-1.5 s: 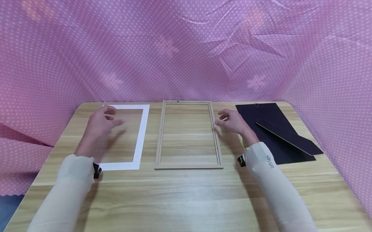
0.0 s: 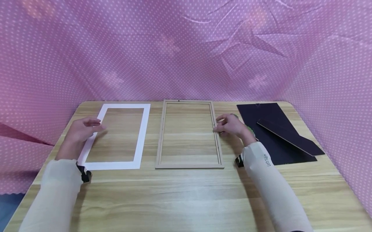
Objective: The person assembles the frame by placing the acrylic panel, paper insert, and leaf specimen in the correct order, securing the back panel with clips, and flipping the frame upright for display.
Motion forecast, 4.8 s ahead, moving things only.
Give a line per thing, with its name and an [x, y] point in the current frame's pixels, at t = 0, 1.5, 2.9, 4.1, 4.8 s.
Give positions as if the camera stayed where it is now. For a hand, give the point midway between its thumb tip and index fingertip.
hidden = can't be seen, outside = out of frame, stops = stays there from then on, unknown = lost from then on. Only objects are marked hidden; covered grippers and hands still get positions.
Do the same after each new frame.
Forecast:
clear acrylic panel: [115, 133] [116, 133] [116, 133] [118, 130] [131, 131]
left hand: [102, 124] [94, 128] [91, 123] [93, 116] [104, 120]

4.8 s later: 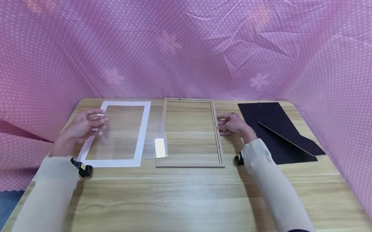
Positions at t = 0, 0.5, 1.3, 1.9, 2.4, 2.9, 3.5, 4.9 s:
clear acrylic panel: [131, 128] [146, 127] [163, 128] [177, 128] [184, 129] [187, 129] stops
left hand: [104, 117] [120, 116] [137, 117] [150, 118] [157, 117] [161, 117] [164, 117] [163, 119]

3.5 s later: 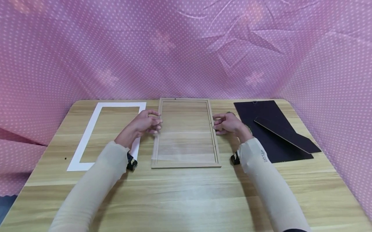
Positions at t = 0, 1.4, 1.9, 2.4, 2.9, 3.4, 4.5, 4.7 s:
left hand: [159, 118] [158, 120] [158, 122] [157, 122] [158, 123] [159, 123] [153, 118] [149, 117]

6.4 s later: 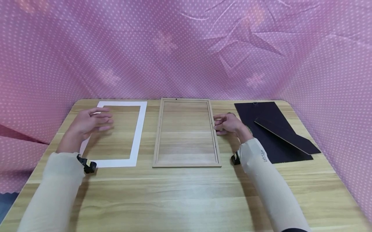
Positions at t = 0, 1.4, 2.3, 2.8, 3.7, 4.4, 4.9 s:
white paper mat insert: [112, 132] [112, 132] [112, 132] [111, 132] [114, 132] [116, 129] [117, 125]
left hand: [108, 115] [88, 120] [93, 122] [90, 123] [91, 123] [92, 117] [91, 116]

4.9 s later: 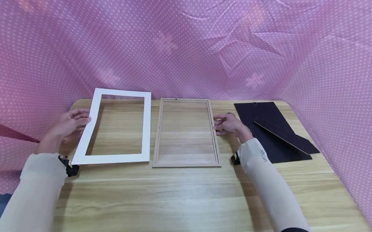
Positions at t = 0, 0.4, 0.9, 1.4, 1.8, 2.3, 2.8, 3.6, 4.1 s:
white paper mat insert: [117, 124] [121, 123] [136, 122] [146, 121] [154, 121] [159, 124] [164, 125] [172, 127] [176, 128]
left hand: [91, 115] [94, 114] [107, 113] [119, 113] [126, 112] [132, 113] [137, 114] [146, 115] [150, 116]

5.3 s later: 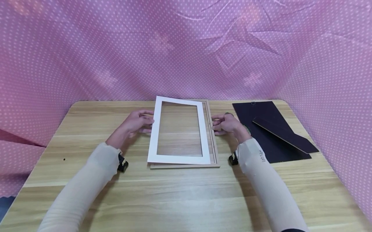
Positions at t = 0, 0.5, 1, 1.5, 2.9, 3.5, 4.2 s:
left hand: [152, 118] [153, 119] [155, 119] [156, 119] [157, 121] [157, 122] [155, 121]

